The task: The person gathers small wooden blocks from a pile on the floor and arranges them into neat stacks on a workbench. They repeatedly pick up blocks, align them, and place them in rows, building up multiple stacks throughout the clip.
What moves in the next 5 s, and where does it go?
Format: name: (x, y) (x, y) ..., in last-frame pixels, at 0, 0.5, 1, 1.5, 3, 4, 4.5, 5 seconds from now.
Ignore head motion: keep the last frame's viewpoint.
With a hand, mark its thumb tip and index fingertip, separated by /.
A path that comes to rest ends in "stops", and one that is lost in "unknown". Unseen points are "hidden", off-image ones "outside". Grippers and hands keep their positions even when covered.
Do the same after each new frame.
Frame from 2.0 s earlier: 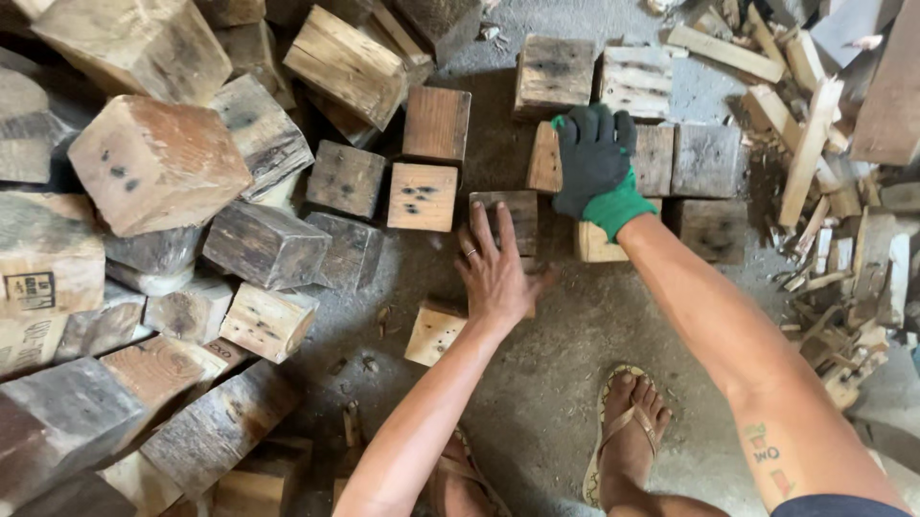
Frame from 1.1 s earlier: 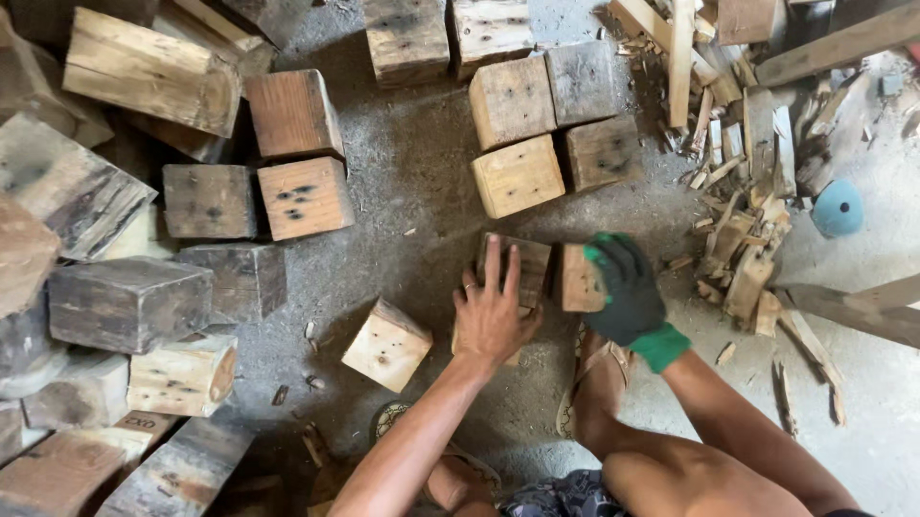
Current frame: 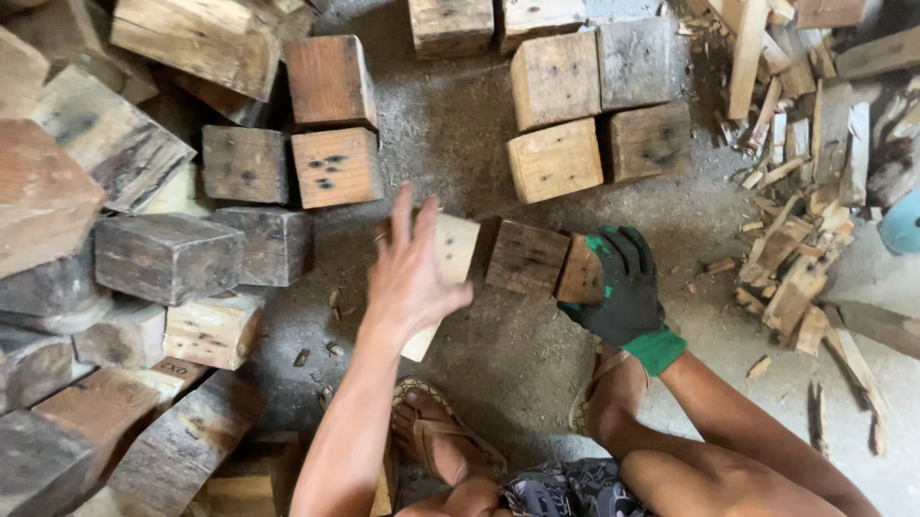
orange-tan wooden block: (584, 270) (584, 271) (583, 276) (795, 283) hidden hidden hidden hidden
dark brown grained wooden block: (528, 258) (529, 263) (533, 270) (642, 276) hidden hidden hidden hidden
pale yellow wooden block: (448, 248) (478, 244) (481, 264) (507, 269) hidden hidden hidden hidden
cream wooden block: (417, 339) (417, 339) (417, 339) (417, 339) (417, 339) (417, 339) (417, 339) (395, 324)
left hand: (461, 304)/(424, 207) (468, 302)/(476, 198) (487, 306)/(508, 218) (551, 350)/(562, 168) unknown
right hand: (564, 302)/(595, 239) (562, 300)/(594, 240) (568, 300)/(592, 237) (729, 348)/(847, 167) unknown

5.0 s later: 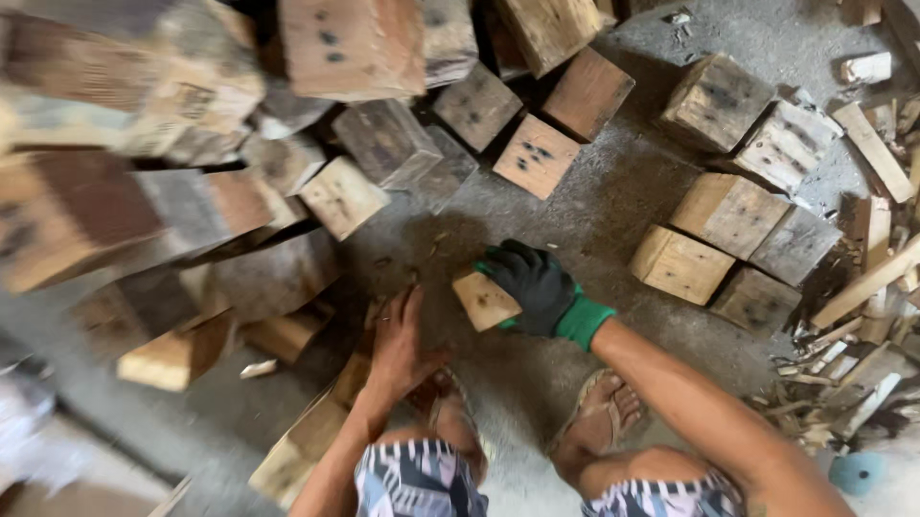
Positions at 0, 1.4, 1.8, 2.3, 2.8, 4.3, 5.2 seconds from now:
cream wooden block: (486, 299) (484, 242) (481, 258) (484, 272) stops
peach wooden block with black spots: (536, 155) (520, 216) (631, 157) (610, 192) (574, 211) (653, 174) (583, 267)
reddish-brown wooden block: (588, 93) (588, 93) (588, 93) (575, 104) (534, 207) (575, 141) (563, 143)
golden yellow wooden block: (681, 266) (681, 266) (681, 266) (681, 266) (681, 266) (669, 267) (630, 280)
left hand: (453, 349)/(419, 282) (491, 279)/(452, 209) (494, 278)/(446, 206) (574, 156)/(533, 56) (510, 238)/(532, 161) (559, 187)/(589, 104) (545, 286)/(580, 233)
right hand: (497, 323)/(482, 260) (523, 237)/(513, 177) (597, 192)/(674, 123) (629, 214)/(641, 143) (574, 227)/(590, 170) (626, 295)/(657, 266) (622, 284)/(640, 245)

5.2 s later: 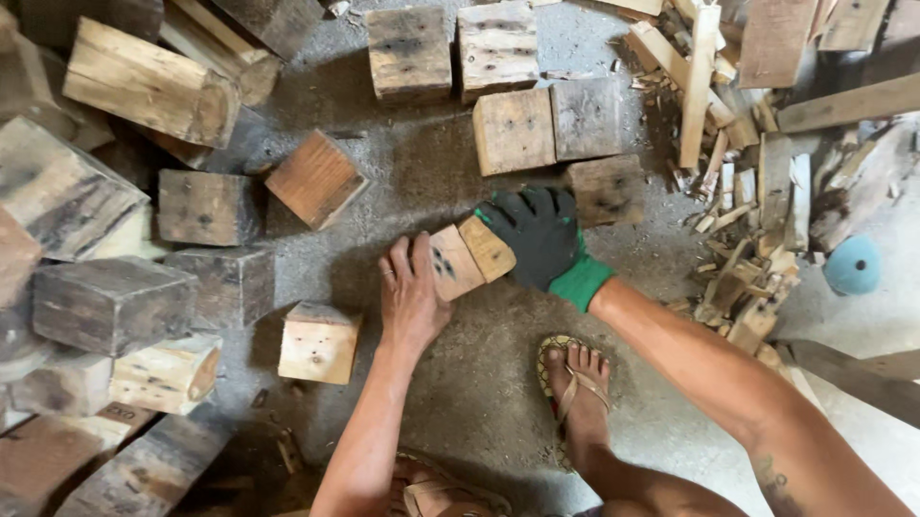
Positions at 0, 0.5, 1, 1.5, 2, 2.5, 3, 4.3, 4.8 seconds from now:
peach wooden block with black spots: (451, 263) (465, 294) (476, 311) (497, 334) (488, 318) (466, 316) stops
reddish-brown wooden block: (316, 180) (316, 180) (316, 180) (316, 180) (316, 180) (327, 164) (456, 143) (422, 151) (415, 146)
light tan wooden block: (515, 131) (515, 131) (515, 131) (515, 131) (515, 131) (515, 131) (515, 131) (487, 139) (487, 135)
light gray wooden block: (588, 118) (588, 118) (588, 118) (588, 118) (588, 118) (588, 118) (588, 118) (554, 130) (556, 126)
golden yellow wooden block: (489, 247) (505, 281) (519, 296) (535, 312) (528, 302) (531, 300) (528, 303) (536, 294) (536, 294)
left hand: (441, 303)/(424, 235) (458, 337)/(448, 258) (476, 354)/(466, 272) (498, 367)/(487, 292) (484, 351)/(483, 271) (359, 206)/(284, 128) (447, 194)/(447, 102) (472, 186)/(379, 122) (444, 158)/(402, 131)
right hand: (502, 252)/(483, 208) (506, 307)/(504, 246) (532, 320)/(521, 259) (548, 329)/(540, 275) (535, 317)/(535, 262) (526, 337)/(537, 258) (522, 336)/(537, 263) (539, 166)/(580, 83) (549, 154)/(586, 109)

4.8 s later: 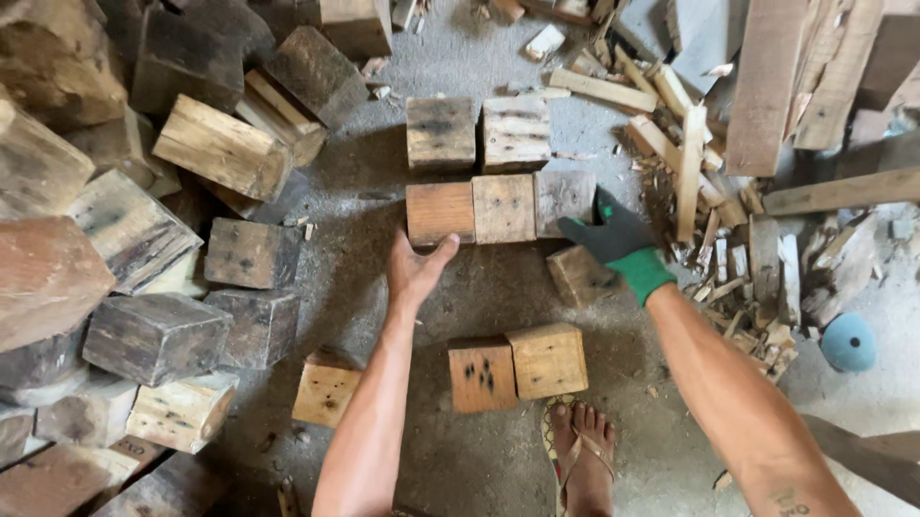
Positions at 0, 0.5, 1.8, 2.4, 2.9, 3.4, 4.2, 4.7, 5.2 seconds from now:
reddish-brown wooden block: (440, 213) (362, 257) hidden hidden hidden hidden hidden hidden hidden
light tan wooden block: (505, 207) (481, 251) hidden hidden hidden hidden hidden hidden hidden
light gray wooden block: (565, 203) (589, 241) hidden hidden hidden hidden hidden hidden hidden
left hand: (465, 225)/(428, 199) (392, 296)/(307, 238) unknown
right hand: (559, 225)/(592, 188) (608, 258)/(616, 212) unknown

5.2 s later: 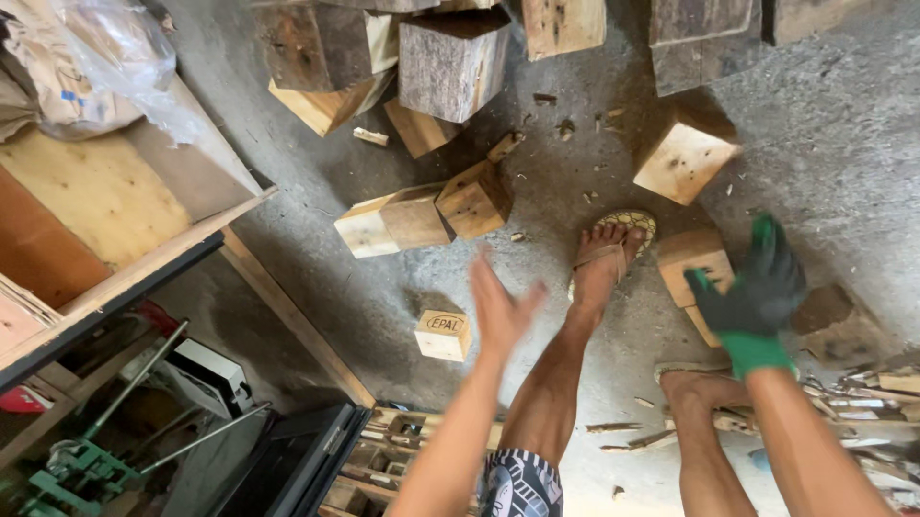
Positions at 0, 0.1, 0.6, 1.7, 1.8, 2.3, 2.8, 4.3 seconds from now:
large pinkish wooden block: outside outside outside outside outside outside (765, 32) hidden
long yellowish wooden block: outside outside outside outside outside (785, 331) (754, 306) hidden
dark gray weathered wooden block: (704, 20) (704, 20) (704, 20) (553, 130) (563, 125) (567, 145) stops
left hand: (540, 290)/(490, 253) (495, 251)/(444, 204) (699, 66)/(585, 7) (581, 175)/(519, 112) (607, 144)/(523, 77) outside (693, 127)/(616, 4) unknown
right hand: (683, 271)/(761, 223) (689, 316)/(762, 278) (676, 319)/(741, 295) (901, 23)/outside (896, 103)/outside (775, 362)/(751, 326) (698, 315)/(754, 296) outside

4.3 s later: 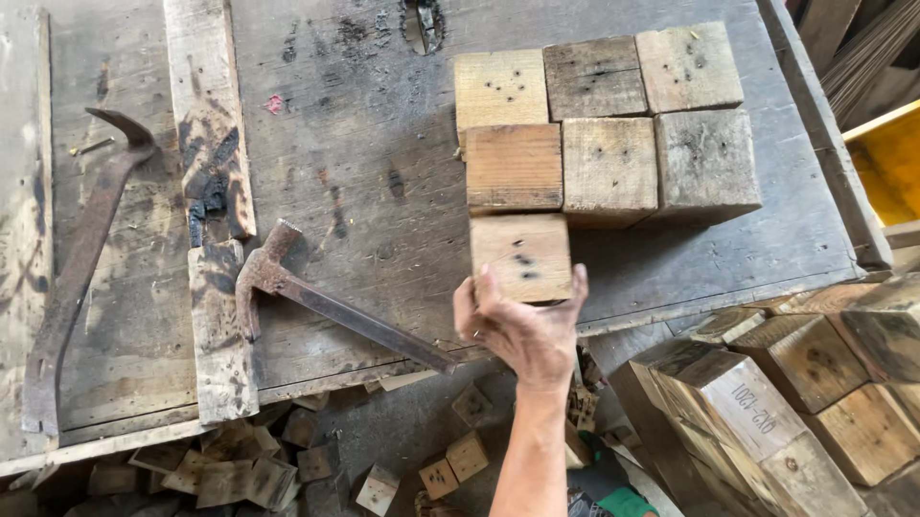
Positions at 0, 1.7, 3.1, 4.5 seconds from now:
cream wooden block: (378, 490) (378, 490) (378, 490) (366, 444)
peach wooden block with black spots: (438, 478) (438, 478) (425, 437) (395, 400)
golden yellow wooden block: (467, 455) (467, 455) (443, 431) (429, 385)
dark stained wooden block: (473, 406) (473, 406) (473, 406) (450, 375)
left hand: (584, 265)/(486, 270) outside (417, 456)/(412, 415) (382, 449)/(360, 413)
right hand: (549, 468)/(564, 425) (657, 376)/(697, 335) (456, 436)/(429, 412) (468, 378)/(453, 353)

